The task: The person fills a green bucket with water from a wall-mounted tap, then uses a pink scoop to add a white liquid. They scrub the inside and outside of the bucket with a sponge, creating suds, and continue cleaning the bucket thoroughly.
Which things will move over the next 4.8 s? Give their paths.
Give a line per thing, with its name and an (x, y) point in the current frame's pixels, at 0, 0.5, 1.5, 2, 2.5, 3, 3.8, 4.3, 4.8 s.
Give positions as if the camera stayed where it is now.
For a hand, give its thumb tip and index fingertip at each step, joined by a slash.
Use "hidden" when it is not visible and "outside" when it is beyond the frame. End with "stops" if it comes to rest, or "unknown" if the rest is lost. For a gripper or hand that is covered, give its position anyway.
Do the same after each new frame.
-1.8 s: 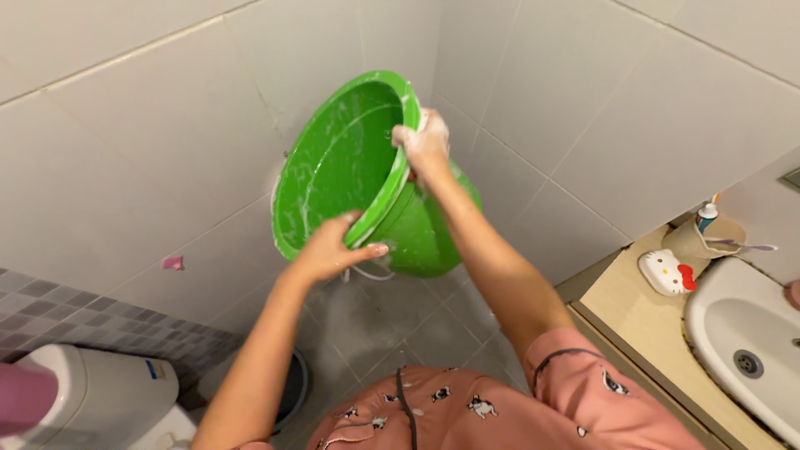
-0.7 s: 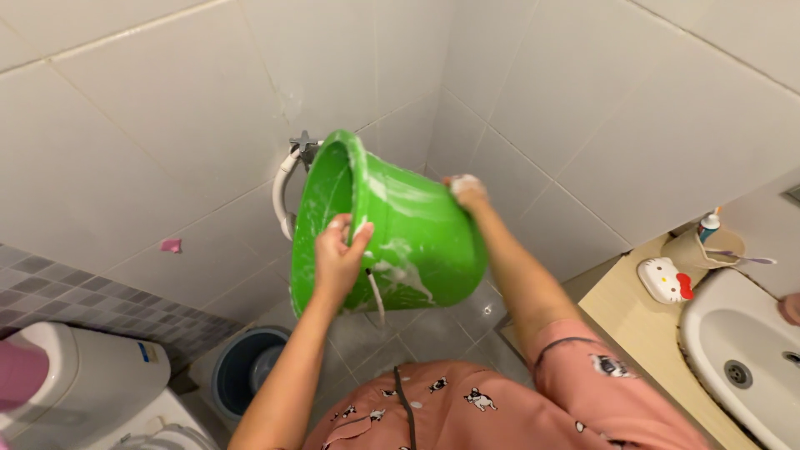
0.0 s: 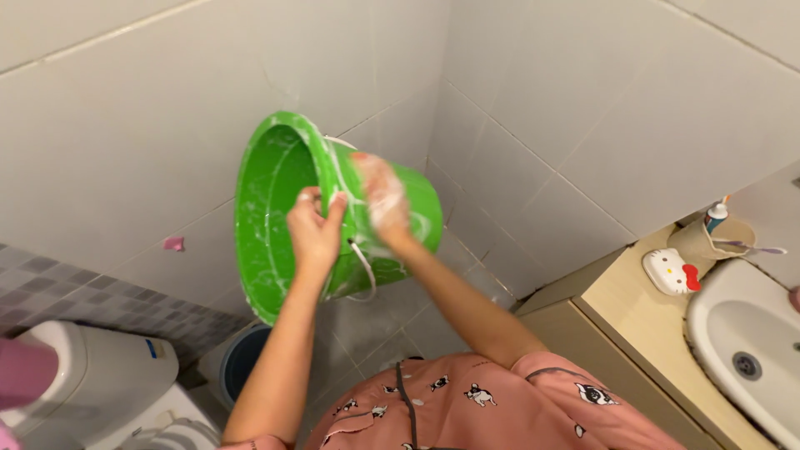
green plastic bucket: (338, 219) (329, 222) (328, 236) (328, 233) (322, 233) (319, 230) (356, 215) (333, 188) (355, 178)
orange soapy sponge: (368, 172) (346, 183) (341, 192) (408, 188) (338, 194) (341, 164) (313, 196) hidden hidden
left hand: (340, 195)/(328, 194) (324, 192)/(314, 192) (325, 197)/(314, 197) (320, 193)/(308, 191) (313, 194)/(303, 191) (305, 190)/(295, 188) (293, 175)/(284, 173) (338, 246)/(321, 209) (300, 184)/(290, 189)
right hand: (378, 188)/(372, 170) (367, 193)/(351, 184) (353, 190)/(344, 183) (390, 186)/(382, 176) (342, 188)/(329, 177) (339, 178)/(322, 164) (284, 261)/(305, 194) (355, 127)/(360, 127) (327, 65)/(314, 70)

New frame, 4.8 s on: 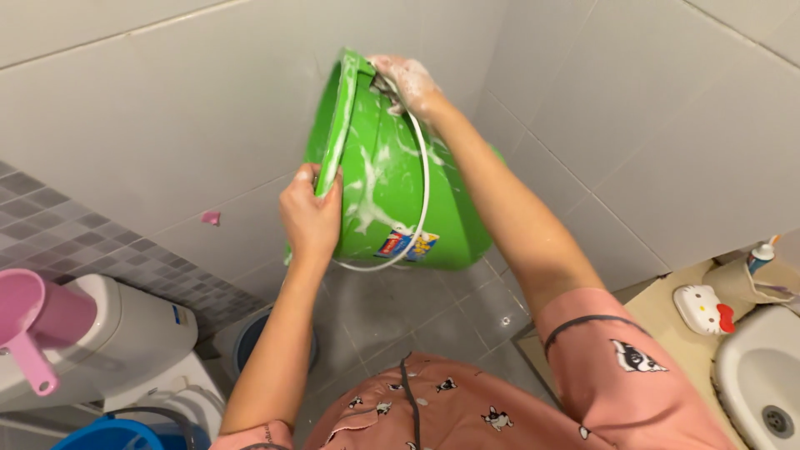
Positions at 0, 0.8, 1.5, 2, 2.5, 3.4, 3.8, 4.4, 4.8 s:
green plastic bucket: (390, 175) (385, 147) (375, 179) (378, 178) (383, 175) (341, 183) (333, 192) (370, 191) (397, 206)
orange soapy sponge: hidden (453, 132) (461, 176) (406, 123) (394, 102) (431, 160) (431, 187) (471, 160) (484, 99)
left hand: (338, 174)/(328, 178) (340, 117)/(320, 119) (363, 102)/(348, 96) (355, 133)/(340, 109) (361, 120)/(344, 122) (364, 151)/(343, 146) (350, 150)/(331, 147) (336, 190)/(306, 122) (334, 178)/(347, 165)
right hand: (378, 63)/(364, 67) (447, 144)/(460, 123) (455, 175)/(457, 155) (401, 118)/(405, 112) (387, 84)/(387, 87) (429, 154)/(424, 144) (432, 196)/(440, 184) (468, 147)/(463, 159) (473, 105)/(485, 97)

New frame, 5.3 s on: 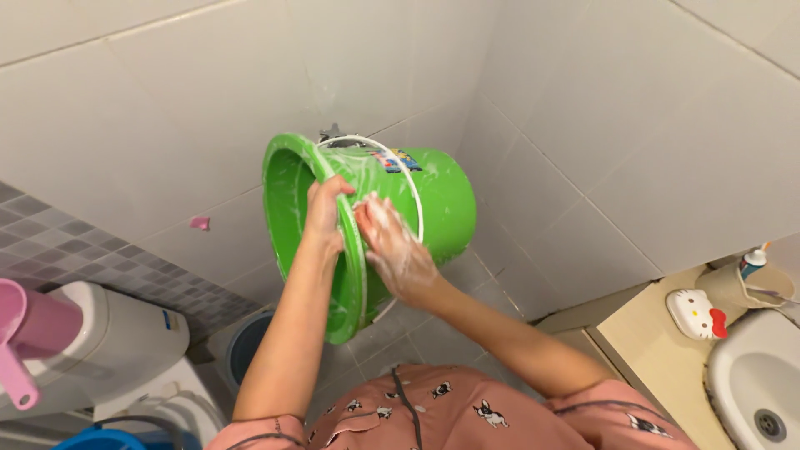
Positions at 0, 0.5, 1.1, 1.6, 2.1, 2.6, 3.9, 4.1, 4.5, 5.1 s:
green plastic bucket: (369, 228) (374, 208) (356, 215) (362, 228) (358, 224) (342, 213) (405, 235) (428, 246) (433, 195) (447, 218)
orange soapy sponge: (368, 219) (394, 181) (392, 239) (398, 192) (399, 165) (380, 231) hidden hidden hidden (563, 81)
left hand: (348, 186)/(352, 175) (348, 189)/(355, 169) (337, 192)/(342, 169) (353, 192)/(355, 176) (352, 190)/(353, 172) (329, 156)/(335, 147) (385, 279)/(391, 214) (376, 330)/(379, 283) (404, 251)/(397, 246) (398, 173)/(385, 170)
right hand: (376, 239)/(368, 203) (402, 207)/(390, 184) (415, 243)/(410, 224) (399, 209)/(390, 190) (410, 182)/(411, 162) (387, 240)/(385, 219) (434, 176)/(444, 171) (446, 167)/(450, 171) (499, 92)/(493, 101) (541, 68)/(551, 80)

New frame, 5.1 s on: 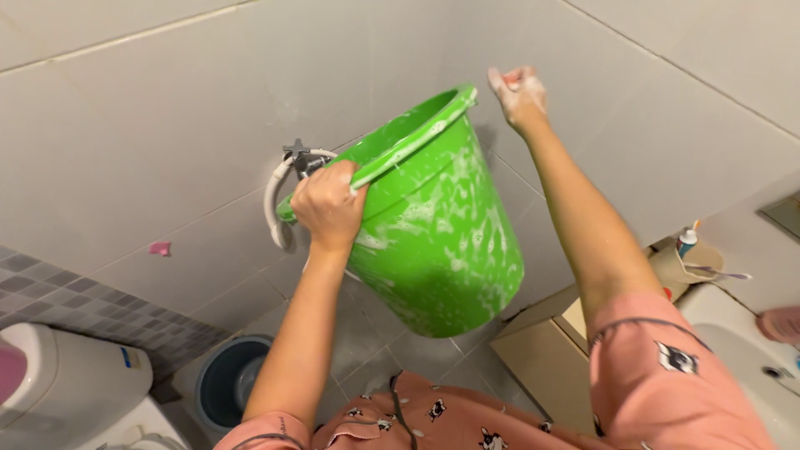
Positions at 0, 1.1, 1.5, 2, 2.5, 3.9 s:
green plastic bucket: (419, 215) (406, 184) (398, 178) (418, 197) (398, 191) (402, 121)
orange soapy sponge: (514, 82) (473, 232) (502, 197) (537, 155) (532, 163) (385, 162)
left hand: (368, 174)/(355, 171) (375, 166)/(362, 158) (390, 207)/(382, 192) (340, 200)/(337, 189) (310, 203)/(306, 189) (305, 180)/(308, 154)
right hand: (493, 71)/(503, 82) (477, 228)/(473, 222) (493, 233)/(471, 234) (542, 161)/(525, 162) (527, 159)/(532, 149) (399, 170)/(396, 157)

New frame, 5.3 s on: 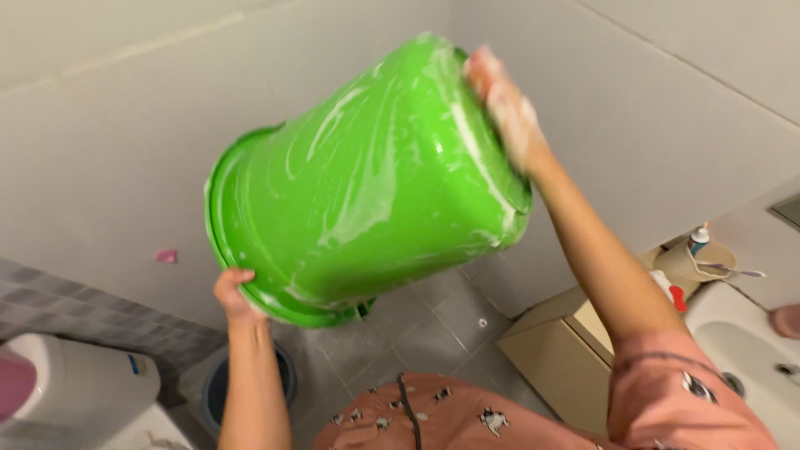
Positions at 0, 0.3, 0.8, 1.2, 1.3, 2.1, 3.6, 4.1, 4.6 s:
green plastic bucket: (369, 188) (344, 189) (341, 194) (327, 216) (328, 216) (358, 178) (356, 197) (364, 206) (362, 200)
orange soapy sponge: (482, 77) (437, 117) (489, 116) (482, 148) (476, 150) (308, 140) (389, 152) (408, 105) (474, 150)
left hand: (249, 275)/(257, 236) (239, 282)/(245, 243) (234, 287)/(233, 255) (180, 262)/(201, 261) (187, 257)/(212, 255) (240, 252)/(257, 238) (258, 254)/(274, 249) stops
right hand: (487, 93)/(477, 57) (466, 143)/(437, 117) (474, 112)/(468, 126) (459, 147)/(461, 141) (452, 141)/(456, 131) (333, 148)/(327, 136) (387, 171)/(395, 172) (401, 109)/(400, 106) (468, 141)/(467, 134)

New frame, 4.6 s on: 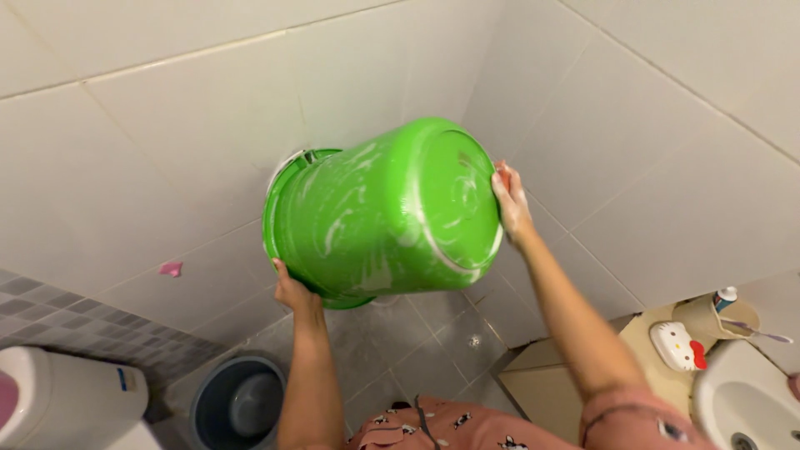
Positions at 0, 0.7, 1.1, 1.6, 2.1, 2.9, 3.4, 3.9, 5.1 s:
green plastic bucket: (384, 215) (368, 158) (364, 149) (371, 169) (384, 172) (369, 155) (367, 157) (365, 165) (330, 141)
orange soapy sponge: (504, 179) (478, 90) (373, 109) (286, 118) (366, 26) (387, 40) (345, 39) (302, 73) (228, 106)
left hand: (277, 258)/(292, 252) (295, 253)/(315, 237) (297, 249)/(317, 231) (292, 258)/(313, 239) (291, 255)/(311, 238) (298, 253)/(316, 236) (298, 253)/(314, 237) (297, 252)/(312, 235) (287, 252)/(307, 231)
right hand: (500, 170)/(497, 161) (477, 98)/(480, 92) (377, 114)/(378, 104) (286, 118)/(289, 115) (370, 25)/(369, 29) (384, 55)/(377, 43) (344, 65)/(333, 48) (314, 79)/(299, 47) (239, 111)/(237, 102)

